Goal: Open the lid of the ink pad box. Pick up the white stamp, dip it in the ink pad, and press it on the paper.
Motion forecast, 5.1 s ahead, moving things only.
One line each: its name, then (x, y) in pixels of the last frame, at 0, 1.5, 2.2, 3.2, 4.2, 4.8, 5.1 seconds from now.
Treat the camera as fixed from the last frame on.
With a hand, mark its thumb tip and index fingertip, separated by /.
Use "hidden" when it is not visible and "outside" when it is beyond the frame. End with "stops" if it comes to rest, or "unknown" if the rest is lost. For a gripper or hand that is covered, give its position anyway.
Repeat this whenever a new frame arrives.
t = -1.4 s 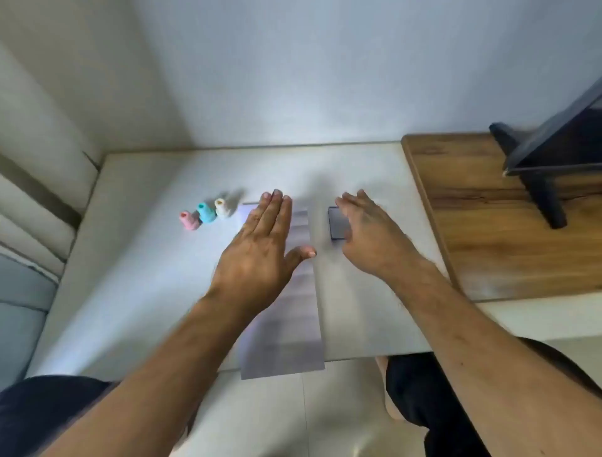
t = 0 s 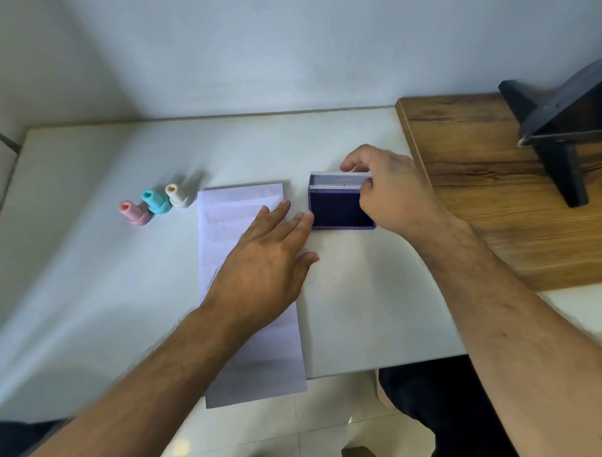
hinged lid of purple ink pad box: (339, 181) (325, 174) stops
white stamp: (177, 196) (177, 196) (172, 194) (213, 215) stops
white stamp cap: hidden hidden hidden (200, 217) (196, 216) (169, 245) (166, 249)
left hand: (312, 252)/(306, 215) (253, 207)/(248, 169) (114, 199)/(128, 175) (222, 231)/(208, 203) (199, 227)/(197, 201) (179, 253)/(159, 252) (169, 250)/(165, 234)
right hand: (369, 186)/(346, 162) (281, 189)/(276, 161) (169, 192)/(169, 181) (216, 206)/(214, 220) (218, 219)/(216, 207) (219, 222)/(217, 208) (219, 225)/(217, 209)

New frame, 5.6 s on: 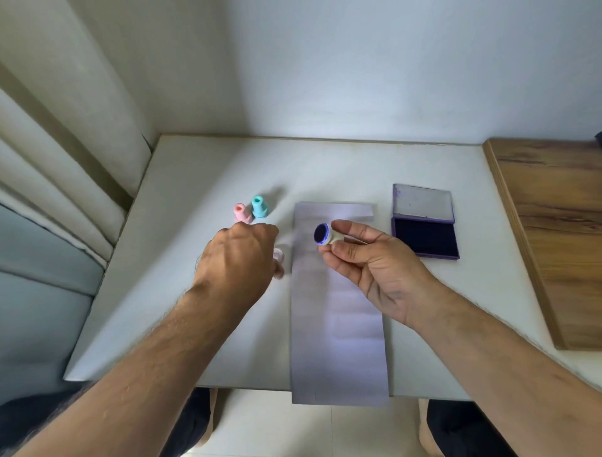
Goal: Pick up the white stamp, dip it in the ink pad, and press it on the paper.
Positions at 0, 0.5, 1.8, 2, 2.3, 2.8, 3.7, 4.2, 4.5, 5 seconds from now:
white stamp: (327, 236) (387, 226) (411, 233) (411, 231) (406, 221) (379, 202) (334, 201) (318, 208) (312, 211) (309, 224)
left hand: (270, 250)/(267, 253) (319, 241)/(336, 227) (315, 238)/(314, 206) (317, 238)/(315, 208) (325, 241)/(313, 201) (326, 256)/(308, 221) (330, 261)/(306, 236) (331, 249)/(306, 227) (323, 248)/(310, 224) (321, 250)/(307, 227)
right hand: (332, 251)/(329, 228) (394, 220)/(398, 211) (420, 225)/(415, 222) (411, 228)/(412, 220) (409, 210)/(414, 204) (381, 209)/(364, 201) (340, 199)/(338, 183) (317, 208)/(315, 194) (311, 211)/(309, 196) (304, 212)/(307, 201)

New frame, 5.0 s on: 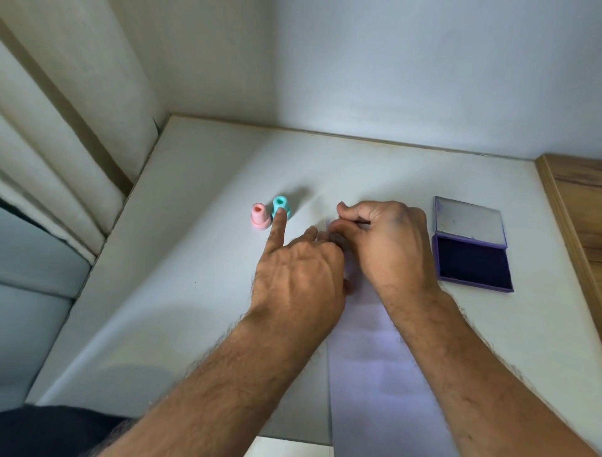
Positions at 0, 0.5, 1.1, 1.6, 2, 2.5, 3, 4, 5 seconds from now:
white stamp: (339, 234) (358, 224) (383, 210) (396, 249) (379, 239) (404, 214) (388, 217) (388, 224) (319, 191)
white stamp cap: hidden hidden hidden (306, 268) (308, 263) (352, 216) (367, 202) (374, 217) hidden
left hand: (352, 266)/(335, 236) (348, 269)/(337, 232) (354, 274)/(334, 242) (291, 260)/(290, 234) (305, 255)/(308, 253) (356, 222)/(350, 208) (358, 200)/(376, 201) (371, 231)/(376, 211) (280, 167)/(277, 150)
right hand: (334, 219)/(338, 206) (342, 223)/(338, 217) (391, 208)/(397, 197) (411, 253)/(401, 249) (393, 242)/(382, 238) (414, 214)/(398, 210) (405, 224)/(387, 212) (398, 231)/(393, 215) (319, 189)/(316, 169)

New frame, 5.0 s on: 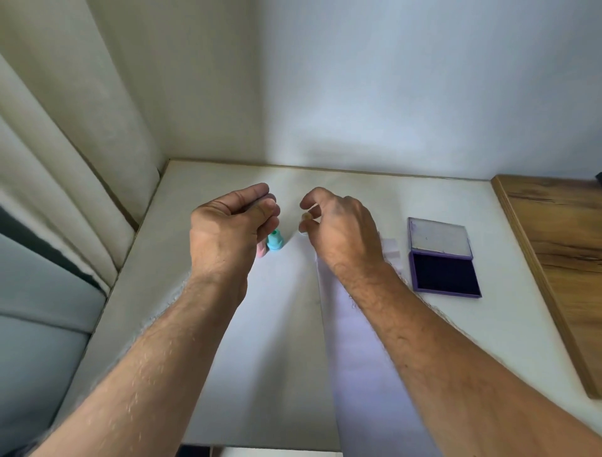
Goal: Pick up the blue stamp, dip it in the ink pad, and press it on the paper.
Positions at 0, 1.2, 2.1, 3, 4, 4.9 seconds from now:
blue stamp: (275, 240) (362, 258) (351, 256) (360, 247) (353, 257) (371, 252)
blue stamp cap: hidden (354, 258) (349, 250) (312, 248) (300, 269) hidden
left hand: (273, 205)/(269, 191) (357, 243)/(361, 235) (356, 269)/(348, 241) (326, 256)/(313, 245) (306, 276)/(307, 245) (330, 259)/(333, 240)
right hand: (307, 220)/(303, 202) (369, 267)/(353, 265) (363, 257)/(351, 253) (366, 255)/(369, 237) (358, 272)/(359, 248) (373, 269)/(373, 246)

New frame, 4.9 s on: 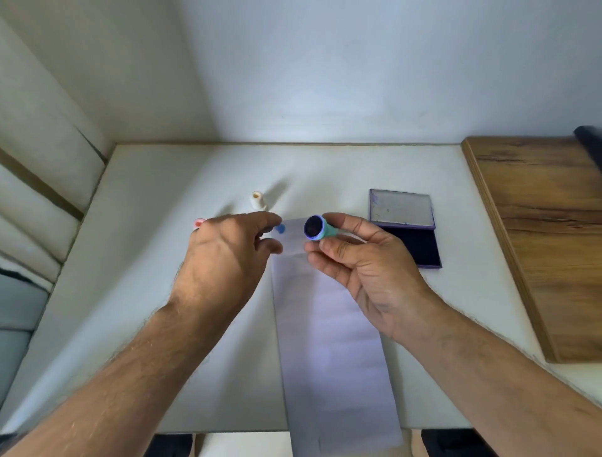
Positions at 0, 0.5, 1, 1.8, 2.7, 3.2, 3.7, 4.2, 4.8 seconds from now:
blue stamp: (320, 229) (359, 223) (400, 242) (396, 250) (398, 247) (390, 227) (308, 206) (297, 219) (295, 222)
left hand: (277, 239)/(281, 218) (310, 242)/(325, 224) (320, 248)/(336, 227) (308, 255)/(316, 232) (310, 264)/(303, 235) (306, 263)/(299, 230) (308, 271)/(301, 259) (305, 272)/(301, 257) (303, 266)/(304, 256)
right hand: (318, 247)/(318, 222) (370, 216)/(363, 216) (399, 232)/(400, 221) (398, 240)/(400, 244) (393, 238)/(398, 238) (384, 216)/(392, 206) (314, 198)/(308, 204) (297, 216)/(302, 199) (291, 222)/(294, 203)

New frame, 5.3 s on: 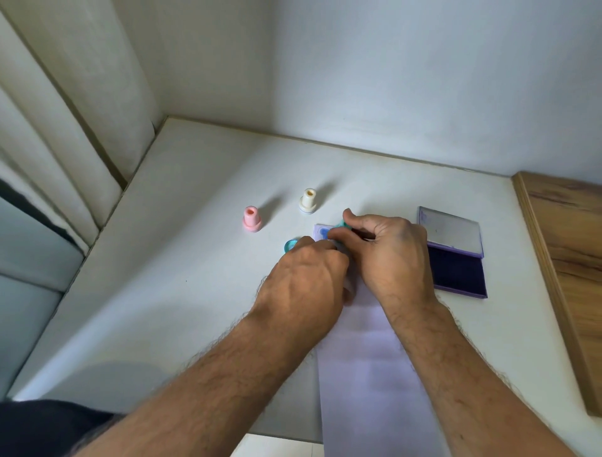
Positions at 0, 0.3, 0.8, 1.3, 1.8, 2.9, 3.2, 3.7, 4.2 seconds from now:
blue stamp: (342, 226) (343, 227) (338, 230) (338, 229) (380, 239) (360, 244) (368, 240) (367, 240) (360, 244)
blue stamp cap: (291, 246) (291, 246) (291, 246) (291, 246) hidden (299, 252) (311, 236) (330, 214) (346, 235)
left hand: (348, 275)/(351, 267) (340, 282)/(339, 263) (337, 282)/(342, 255) (340, 283)/(342, 249) (343, 287)/(342, 253) (299, 250)/(302, 233) (315, 240)/(325, 225) (340, 223)/(333, 212) (350, 221)/(346, 231)
right hand: (334, 228)/(344, 210) (348, 229)/(342, 220) (348, 224)/(337, 228) (347, 230)/(338, 224) (390, 236)/(390, 238) (372, 241)/(362, 240) (376, 245)/(372, 237) (371, 250)/(364, 235) (363, 256)/(362, 234)

